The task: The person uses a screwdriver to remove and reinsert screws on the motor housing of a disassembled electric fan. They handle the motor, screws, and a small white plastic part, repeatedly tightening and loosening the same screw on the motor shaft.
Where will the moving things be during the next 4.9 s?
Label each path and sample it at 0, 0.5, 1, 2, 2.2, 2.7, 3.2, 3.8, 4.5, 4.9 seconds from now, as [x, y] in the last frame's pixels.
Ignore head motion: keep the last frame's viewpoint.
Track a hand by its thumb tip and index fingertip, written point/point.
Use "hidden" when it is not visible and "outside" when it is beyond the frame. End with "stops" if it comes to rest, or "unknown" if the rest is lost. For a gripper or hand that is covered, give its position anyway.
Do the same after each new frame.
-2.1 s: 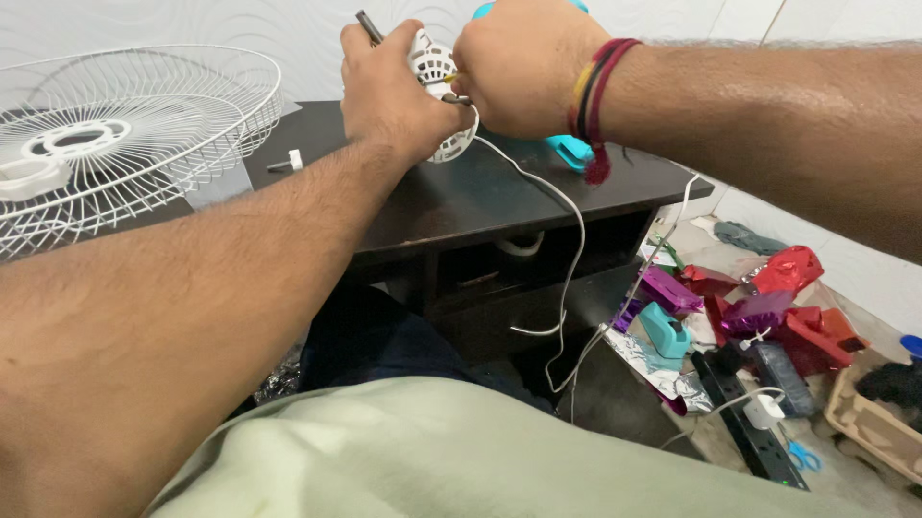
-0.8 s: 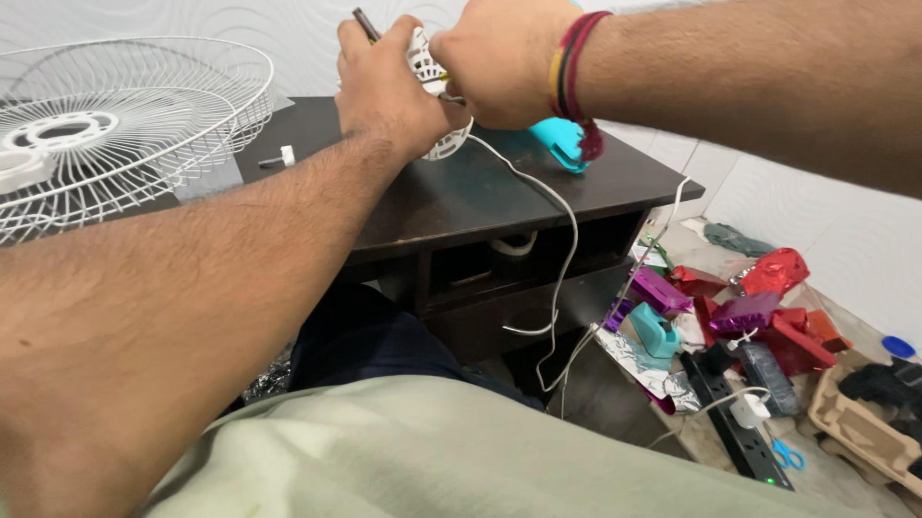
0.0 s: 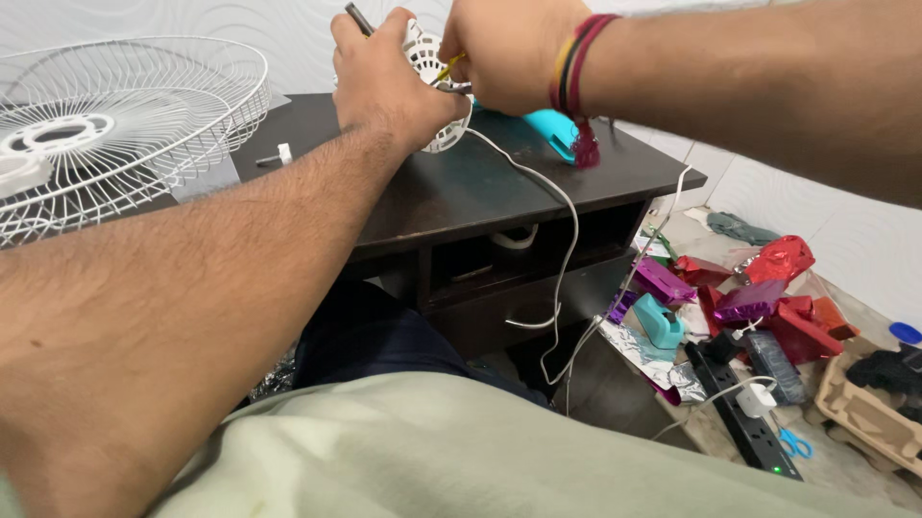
yellow screwdriver: [449, 66] [447, 53] [445, 66] [444, 62] [430, 69] hidden hidden [439, 75] [444, 82] [448, 87]
left hand: [458, 112]/[403, 19] [456, 106]/[399, 22] [449, 109]/[401, 22] [454, 111]/[413, 29] [452, 116]/[415, 37] [456, 126]/[406, 26] [459, 111]/[413, 27] [454, 123]/[394, 29] [447, 125]/[404, 29] [448, 131]/[405, 33]
right hand: [459, 73]/[454, 63] [457, 60]/[485, 60] [462, 68]/[475, 58] [454, 79]/[459, 53] [474, 84]/[451, 50] [463, 77]/[467, 80] [450, 111]/[464, 76] [452, 91]/[453, 79] [438, 95]/[459, 99] [442, 70]/[456, 89]

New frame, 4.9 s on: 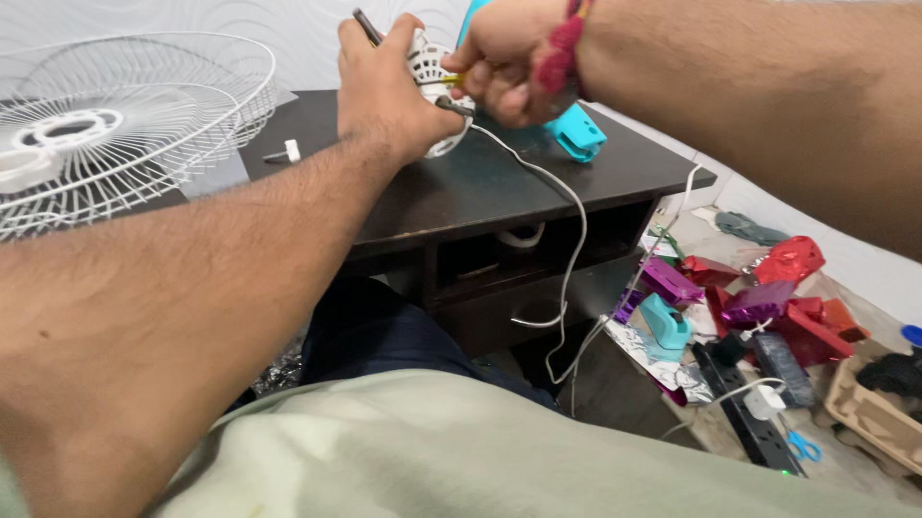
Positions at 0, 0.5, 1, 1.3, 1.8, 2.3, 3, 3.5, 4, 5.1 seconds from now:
white fan motor: [428, 85] [427, 106] stops
yellow screwdriver: [452, 79] [465, 94] [478, 109] [481, 104] [482, 109] [472, 157] [457, 150] [459, 151] [464, 151] [484, 157]
left hand: [452, 124]/[410, 24] [455, 144]/[413, 58] [383, 96]/[401, 69] [428, 129]/[396, 64] [427, 122]/[396, 84] [412, 92]/[378, 120] [414, 89]/[382, 143] [432, 105]/[396, 143] [430, 151]/[402, 152] [425, 140]/[394, 152]
right hand: [447, 62]/[461, 81] [470, 107]/[475, 126] [470, 121]/[463, 130] [467, 120]/[467, 130] [475, 113]/[479, 132] [478, 163]/[499, 164] [459, 161]/[487, 111] [464, 163]/[490, 132] [467, 161]/[491, 129] [484, 160]/[493, 163]

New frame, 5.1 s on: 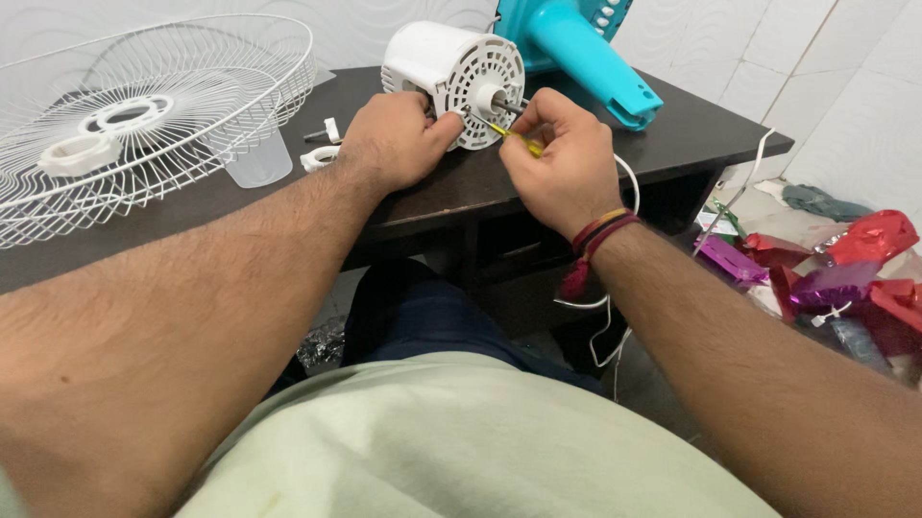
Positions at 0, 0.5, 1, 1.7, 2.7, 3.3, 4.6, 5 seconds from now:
white fan motor: [454, 83] [456, 85] [452, 85] [448, 86] [451, 86] [453, 78] [468, 69] [465, 59]
yellow screwdriver: [513, 137] [517, 138] [494, 124] hidden [547, 84] hidden [527, 38] [517, 40]
left hand: [453, 120]/[422, 133] [457, 122]/[424, 135] [456, 124]/[426, 142] [459, 125]/[423, 142] [450, 112]/[424, 122] [450, 100]/[418, 108] [438, 82]/[396, 47] [452, 117]/[435, 121]
right hand: [513, 140]/[522, 143] [512, 138]/[521, 140] [503, 133]/[511, 122] [487, 124]/[496, 140] [529, 89]/[527, 107] [491, 82]/[473, 90] [488, 63]/[485, 73] [483, 19]/[478, 37]

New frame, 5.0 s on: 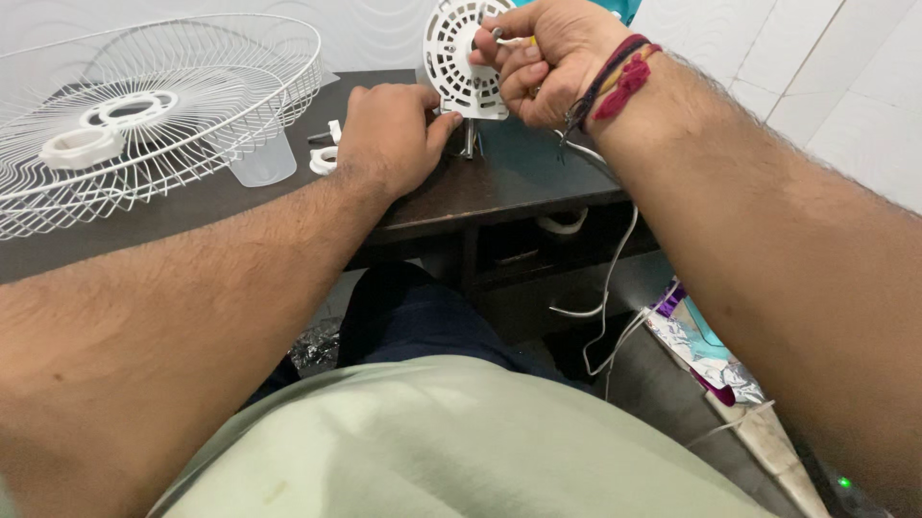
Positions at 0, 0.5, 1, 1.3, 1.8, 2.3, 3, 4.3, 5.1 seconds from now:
white fan motor: [470, 60] [447, 78] [448, 84] [454, 92] [458, 83] stops
yellow screwdriver: [526, 43] [524, 61] [522, 77] [536, 142] [543, 128] [537, 132] [544, 149] [544, 149] hidden
left hand: [455, 118]/[438, 121] [442, 116]/[415, 126] [436, 117]/[437, 32] [416, 126]/[405, 38] [378, 182]/[377, 107] [372, 175]/[346, 137] [360, 171]/[327, 108] [366, 172]/[339, 110] [406, 149]/[388, 84]
right hand: [490, 20]/[485, 39] [468, 82]/[474, 93] [495, 79]/[493, 111] [531, 120]/[525, 122] [545, 149]/[531, 120] [549, 135]/[542, 113] [367, 147]/[356, 141] [390, 111]/[396, 115] [519, 97]/[517, 98]

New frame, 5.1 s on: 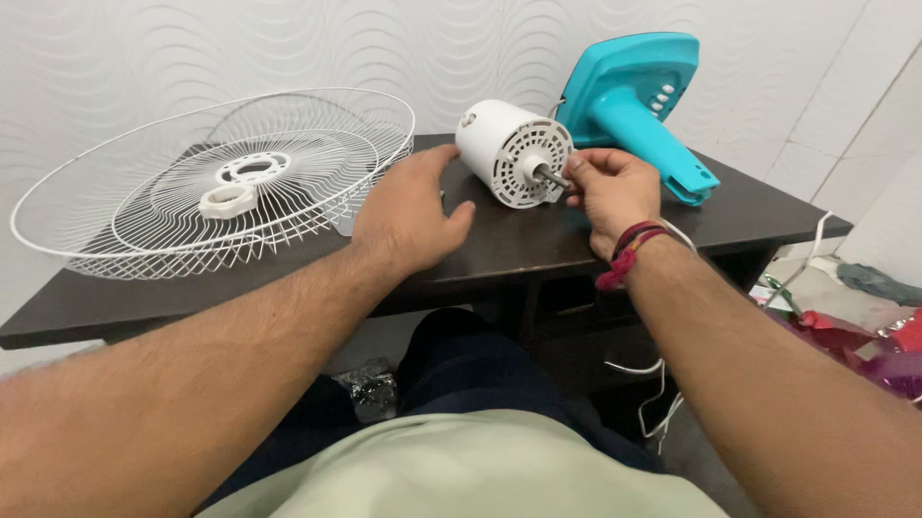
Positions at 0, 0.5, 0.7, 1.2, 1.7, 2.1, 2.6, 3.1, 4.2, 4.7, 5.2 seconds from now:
white fan motor: [514, 152] [514, 155] [506, 158] [501, 158] [491, 159] stops
small metal screw: hidden [540, 176] [531, 179] [524, 178] [504, 158] hidden hidden hidden hidden hidden [497, 148]
left hand: [465, 210]/[450, 152] [508, 170]/[513, 117] [490, 181]/[480, 136] [473, 158]/[481, 124] [471, 158]/[486, 121] [472, 158]/[485, 124] [469, 154]/[485, 120] [470, 158]/[484, 124] [473, 155]/[485, 122] [470, 154]/[483, 123] [494, 148]/[483, 120]
right hand: [571, 159]/[568, 159] [548, 166]/[551, 168] [538, 173]/[541, 172] [530, 175]/[527, 172] [508, 157]/[512, 153] [495, 160]/[506, 155] [502, 159]/[504, 153] [502, 155]/[504, 151] [501, 158]/[506, 157] stops

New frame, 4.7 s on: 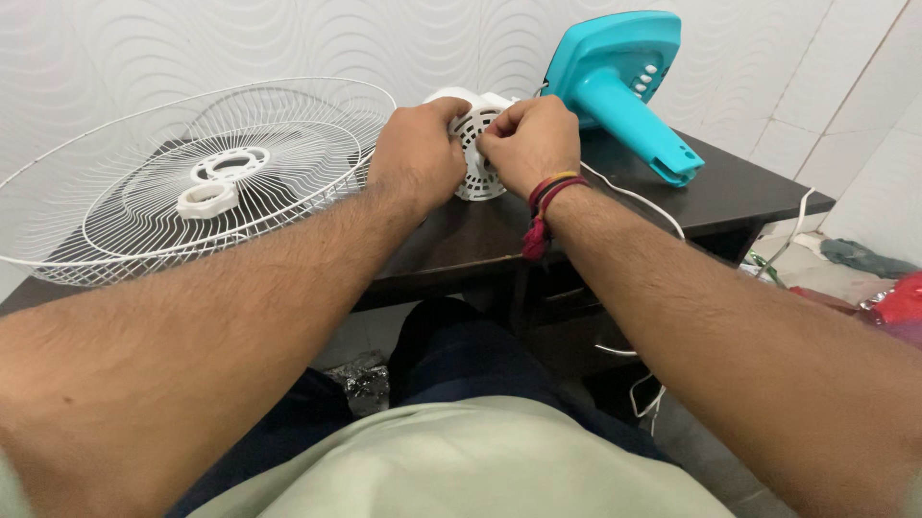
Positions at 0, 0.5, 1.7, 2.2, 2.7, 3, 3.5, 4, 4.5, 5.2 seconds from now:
yellow screwdriver: hidden hidden [529, 131] [524, 155] [524, 158] [523, 158] [525, 139] [492, 106] [480, 107] [478, 108]
left hand: [451, 138]/[463, 107] [476, 132]/[464, 103] [469, 134]/[456, 110] [471, 134]/[457, 109] [471, 134]/[456, 107] [471, 134]/[455, 107] [468, 134]/[456, 109] [465, 133]/[462, 97] [462, 138]/[463, 104] [459, 140]/[463, 109]
right hand: [485, 139]/[490, 141] [480, 136]/[492, 141] [554, 138]/[550, 140] [521, 158]/[525, 143] [523, 165]/[524, 155] [521, 161]/[523, 152] [539, 152]/[533, 146] [484, 124]/[494, 112] [477, 130]/[487, 116] [479, 128]/[488, 117]

